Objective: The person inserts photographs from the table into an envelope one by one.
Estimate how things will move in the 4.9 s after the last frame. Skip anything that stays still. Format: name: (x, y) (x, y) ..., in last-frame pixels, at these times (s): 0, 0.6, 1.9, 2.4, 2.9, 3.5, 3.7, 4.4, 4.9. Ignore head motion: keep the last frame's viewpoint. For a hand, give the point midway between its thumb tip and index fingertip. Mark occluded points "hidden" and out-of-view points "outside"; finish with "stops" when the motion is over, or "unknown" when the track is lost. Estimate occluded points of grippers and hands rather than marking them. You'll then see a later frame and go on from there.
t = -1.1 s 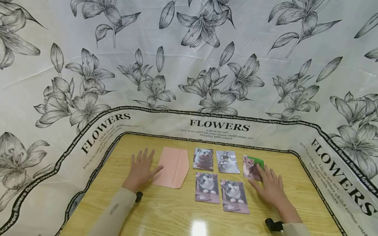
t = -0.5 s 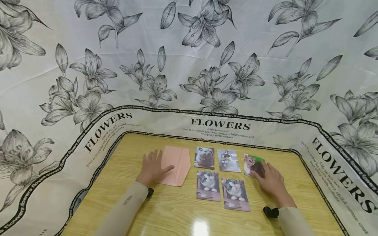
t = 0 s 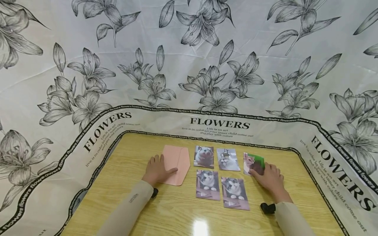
pink envelope: (174, 165) (175, 164) (172, 161) (176, 160) (179, 158) stops
ginger cat photo with green background: (254, 165) (254, 165) (253, 168) (250, 157) (228, 156) (209, 153) (205, 153) (195, 153) (190, 153)
right hand: (263, 166) (265, 170) (269, 170) (265, 161) (243, 158) (225, 157) (220, 156) (210, 156) (204, 156)

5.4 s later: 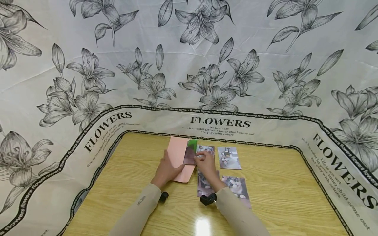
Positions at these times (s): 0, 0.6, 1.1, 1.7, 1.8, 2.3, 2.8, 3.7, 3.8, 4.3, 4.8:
right hand: (201, 155) (197, 157) (193, 156) (195, 155) (197, 156) (217, 158) (236, 158) (239, 163) (239, 164) (239, 163) (243, 162)

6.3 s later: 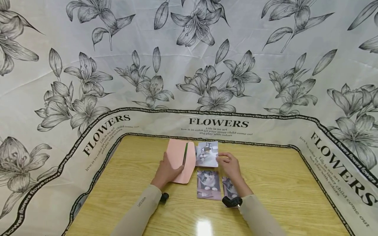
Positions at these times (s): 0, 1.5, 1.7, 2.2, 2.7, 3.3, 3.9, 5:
pale blue-gray cat photo: (207, 154) (193, 154) (192, 154) (190, 155) (188, 155) stops
right hand: (223, 156) (207, 156) (205, 156) (202, 157) (197, 157) (194, 156) stops

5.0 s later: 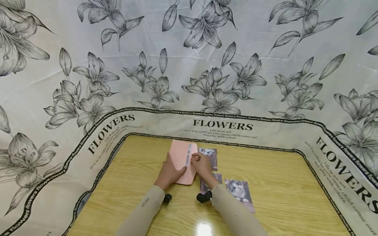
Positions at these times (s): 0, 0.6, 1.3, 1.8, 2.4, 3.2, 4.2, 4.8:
right hand: (197, 157) (209, 158) (221, 160) (219, 161) (218, 163) (219, 163) (223, 158) (222, 156)

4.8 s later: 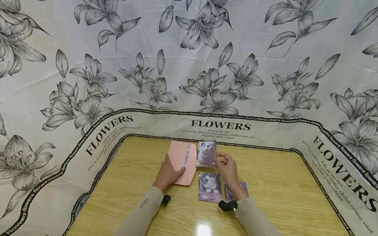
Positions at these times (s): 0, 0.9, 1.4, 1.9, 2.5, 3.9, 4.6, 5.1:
white fluffy cat photo: (206, 154) (198, 156) (197, 157) (194, 156) (193, 156) (189, 157) stops
right hand: (220, 157) (211, 159) (210, 160) (208, 159) (206, 158) (199, 160) (197, 159) (195, 159)

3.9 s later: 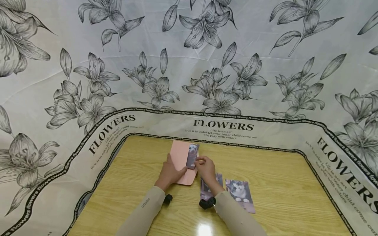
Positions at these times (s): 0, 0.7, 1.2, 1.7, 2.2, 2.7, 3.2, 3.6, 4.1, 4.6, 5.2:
right hand: (201, 160) (199, 159) (197, 159) (196, 159) (195, 158) (196, 159) (202, 160) (211, 163) (220, 166) (231, 171) (241, 181)

